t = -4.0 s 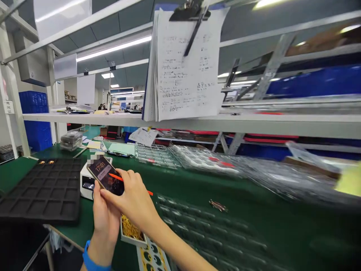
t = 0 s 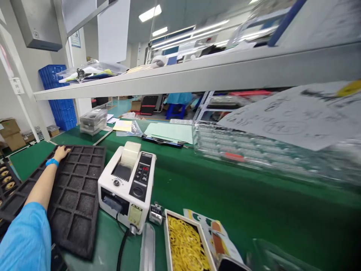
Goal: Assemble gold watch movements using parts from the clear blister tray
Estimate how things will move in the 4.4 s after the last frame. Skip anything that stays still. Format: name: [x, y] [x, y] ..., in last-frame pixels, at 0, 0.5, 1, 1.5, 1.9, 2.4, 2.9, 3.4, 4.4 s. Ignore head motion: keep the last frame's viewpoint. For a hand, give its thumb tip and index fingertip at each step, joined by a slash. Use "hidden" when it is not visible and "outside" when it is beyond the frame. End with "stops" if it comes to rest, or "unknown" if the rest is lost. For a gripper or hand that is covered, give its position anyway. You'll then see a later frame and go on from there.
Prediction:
gold watch movement: [68, 149] [66, 145] [184, 265] outside outside outside outside outside outside
left hand: [71, 146]/[69, 144] [73, 139]/[72, 139] outside/[178, 250] outside outside outside outside outside outside

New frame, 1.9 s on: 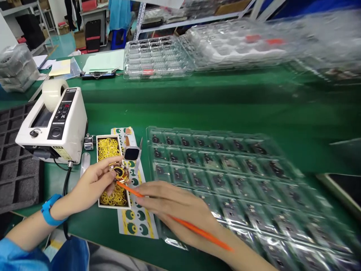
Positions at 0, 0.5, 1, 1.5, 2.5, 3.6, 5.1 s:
orange plastic pry stick: [172, 217] [186, 215] [164, 224] [206, 209] [154, 192] [253, 195] [179, 186]
gold watch movement: [119, 172] [127, 181] [124, 180] [121, 184] [126, 181] [111, 165] [131, 181]
left hand: [119, 173]/[125, 159] [132, 179]/[129, 169] [129, 180]/[133, 166] [134, 188]/[129, 181] [124, 189]/[133, 167] [115, 168]/[113, 152] [134, 189]/[140, 167]
right hand: [150, 203]/[133, 203] [152, 191]/[141, 189] [148, 202]/[130, 195] [178, 190]/[154, 188] [137, 183]/[138, 193] [240, 196]/[249, 203] [148, 181]/[146, 189]

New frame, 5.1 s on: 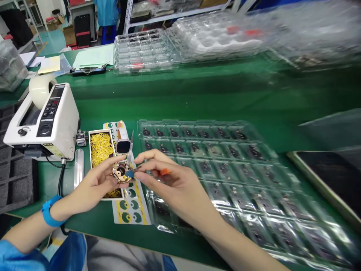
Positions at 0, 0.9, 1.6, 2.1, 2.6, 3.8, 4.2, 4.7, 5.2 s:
orange plastic pry stick: [164, 172] [150, 170] [136, 170] [151, 196] [149, 194] [152, 197] [150, 196] [141, 185] [155, 197]
gold watch movement: [121, 172] [123, 173] [120, 174] [120, 177] [120, 180] [116, 182] [116, 180] [121, 178] [124, 172]
left hand: [125, 180]/[130, 158] [125, 183]/[129, 162] [123, 175]/[126, 171] [129, 179]/[116, 172] [130, 184]/[124, 171] [126, 184]/[116, 181] [128, 182]/[119, 183] [117, 182]/[126, 171] [31, 157]/[42, 161]
right hand: [137, 170]/[135, 178] [130, 170]/[132, 179] [127, 170]/[128, 176] [130, 180]/[125, 179] [130, 178]/[124, 178] [128, 179]/[123, 184] [127, 180]/[132, 194] [123, 174]/[128, 190] [125, 184]/[129, 189]

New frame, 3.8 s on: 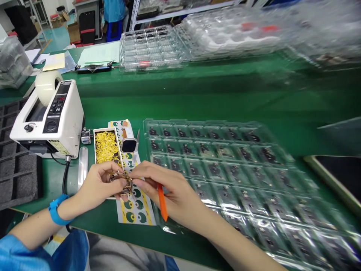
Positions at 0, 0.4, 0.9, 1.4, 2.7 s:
orange plastic pry stick: [161, 197] [159, 196] [149, 185] [165, 198] [158, 171]
gold watch movement: [122, 181] [123, 179] [127, 177] [132, 171] [132, 178]
left hand: [134, 184]/[122, 180] [135, 181]/[125, 182] [123, 182]/[133, 171] [36, 153]/[47, 157] [129, 178]/[121, 192]
right hand: [136, 178]/[130, 183] [134, 180]/[139, 193] [131, 173]/[135, 190] [133, 184]/[137, 188] [146, 175]/[143, 186]

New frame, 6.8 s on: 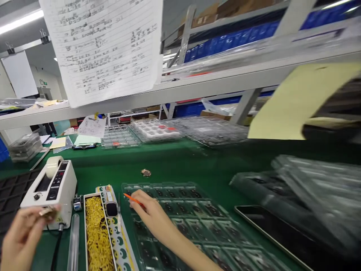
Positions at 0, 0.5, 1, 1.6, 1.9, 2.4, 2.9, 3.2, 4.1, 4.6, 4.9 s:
orange plastic pry stick: [135, 200] [152, 223] [147, 226] [141, 237] [150, 232] [149, 230] [145, 229] [145, 231] [145, 240] [147, 239] [148, 241]
gold watch movement: hidden [112, 207] [114, 203] [116, 201] [117, 202] [117, 202] [115, 202] stops
right hand: [132, 198]/[135, 212] [145, 218]/[133, 216] [136, 220]/[128, 221] [134, 231]/[121, 227] [137, 223]/[128, 219] [138, 221]/[128, 217] [136, 223]/[126, 217] [136, 224]/[124, 219] [134, 229]/[123, 226] stops

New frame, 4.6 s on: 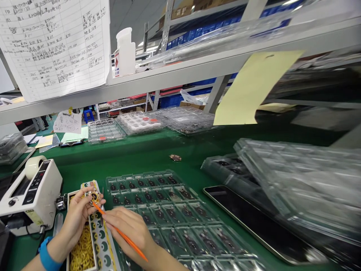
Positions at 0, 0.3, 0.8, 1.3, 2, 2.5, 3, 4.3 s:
orange plastic pry stick: [120, 231] [121, 232] [121, 233] [121, 234] [129, 231] [125, 222] [129, 236] [120, 230]
gold watch movement: [94, 197] [92, 199] [92, 199] [92, 198] [95, 197] [94, 198] [94, 199] [103, 213]
left hand: [96, 194]/[94, 189] [98, 196]/[93, 192] [98, 196]/[93, 192] [98, 195]/[94, 191] [97, 202]/[97, 187] [92, 198]/[96, 188] [99, 207]/[96, 191] [109, 218]/[109, 204]
right hand: [110, 222]/[101, 220] [111, 222]/[101, 221] [111, 224]/[101, 222] [111, 223]/[101, 222] [116, 219]/[105, 218] [114, 218]/[103, 219] [115, 222]/[106, 223] [112, 215]/[108, 214]

